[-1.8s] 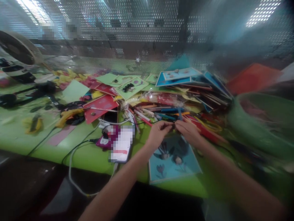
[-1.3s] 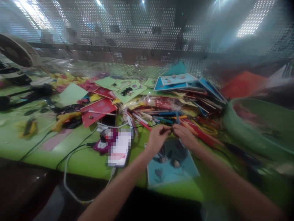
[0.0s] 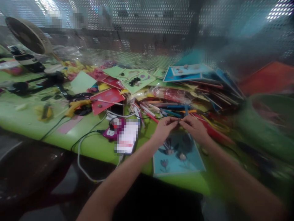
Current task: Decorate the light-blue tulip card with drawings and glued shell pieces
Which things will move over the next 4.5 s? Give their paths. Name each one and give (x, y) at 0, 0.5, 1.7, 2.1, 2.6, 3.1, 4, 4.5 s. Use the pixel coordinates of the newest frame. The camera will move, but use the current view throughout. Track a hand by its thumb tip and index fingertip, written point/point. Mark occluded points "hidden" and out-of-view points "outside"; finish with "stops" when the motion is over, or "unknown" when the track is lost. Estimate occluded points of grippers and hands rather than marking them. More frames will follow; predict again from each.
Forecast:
small dark shell piece: (179, 122) (181, 122) (166, 162) (165, 163) (164, 164) (165, 163) (169, 151) (180, 128)
left hand: (181, 123)/(179, 122) (181, 123)/(179, 121) (166, 164)/(167, 161) (162, 164)/(166, 164) (162, 165)/(165, 162) (162, 164)/(164, 163) (170, 153)/(168, 148) (182, 131)/(179, 125)
right hand: (181, 122)/(184, 128) (185, 123)/(184, 125) (187, 122)/(186, 113) (187, 121)/(186, 114) (188, 122)/(185, 114) (190, 121)/(188, 113) (256, 168)/(271, 168) unknown

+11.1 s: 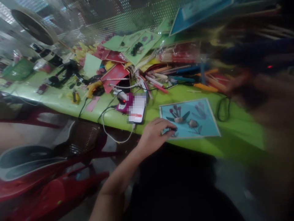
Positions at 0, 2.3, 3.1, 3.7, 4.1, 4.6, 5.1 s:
dark blue hot glue gun: (262, 54) (267, 55) (288, 45) (293, 45) (293, 45) (285, 47) (246, 65)
small pale shell piece: hidden hidden hidden hidden hidden (176, 71) (185, 72)
left hand: (173, 130)/(176, 128) (173, 130)/(172, 133) (173, 92)/(174, 92) (160, 79)/(162, 78) (161, 81)/(162, 81) (176, 71)/(176, 69) (183, 70)/(183, 67)
right hand: (251, 76)/(239, 86) (254, 71)/(243, 84) (261, 70)/(249, 70) (261, 70)/(251, 75) (258, 72)/(257, 74) (254, 73)/(247, 76) (236, 84)/(230, 84)

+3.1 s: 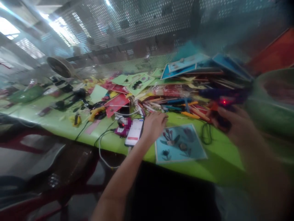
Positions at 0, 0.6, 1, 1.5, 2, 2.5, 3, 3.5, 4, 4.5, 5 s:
dark blue hot glue gun: (225, 97) (229, 96) (228, 97) (225, 98) (208, 105) (209, 106) (210, 105) (212, 105) (226, 97) (214, 105) (204, 111)
small pale shell piece: hidden hidden hidden (167, 103) (172, 105) (172, 105) (171, 106) (171, 106) (168, 112) (173, 107) (177, 108)
left hand: (165, 119)/(166, 119) (155, 107)/(157, 107) (156, 109)/(157, 109) (166, 103)/(166, 102) (170, 104)/(171, 102) (169, 104)/(171, 102) (169, 105)/(171, 102) (171, 106)/(171, 105) (169, 116)/(171, 113) (174, 107)/(173, 105) (175, 108)/(175, 106)
right hand: (216, 109)/(212, 107) (218, 109)/(215, 110) (215, 110)/(217, 111) (213, 110)/(212, 111) (205, 116)/(203, 116) (203, 118)/(202, 117) (204, 117)/(201, 117) (206, 116)/(202, 116) (219, 110)/(213, 108) (205, 115)/(202, 116) (197, 119)/(197, 122)

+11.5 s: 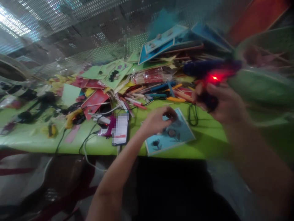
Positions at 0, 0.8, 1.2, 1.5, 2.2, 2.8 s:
dark blue hot glue gun: (213, 71) (219, 70) (219, 70) (219, 70) (220, 69) (213, 74)
left hand: (174, 120)/(177, 117) (177, 125)/(180, 125) (177, 125)/(182, 122) (179, 124)/(179, 121) (180, 124)/(179, 128) (177, 125)/(180, 126)

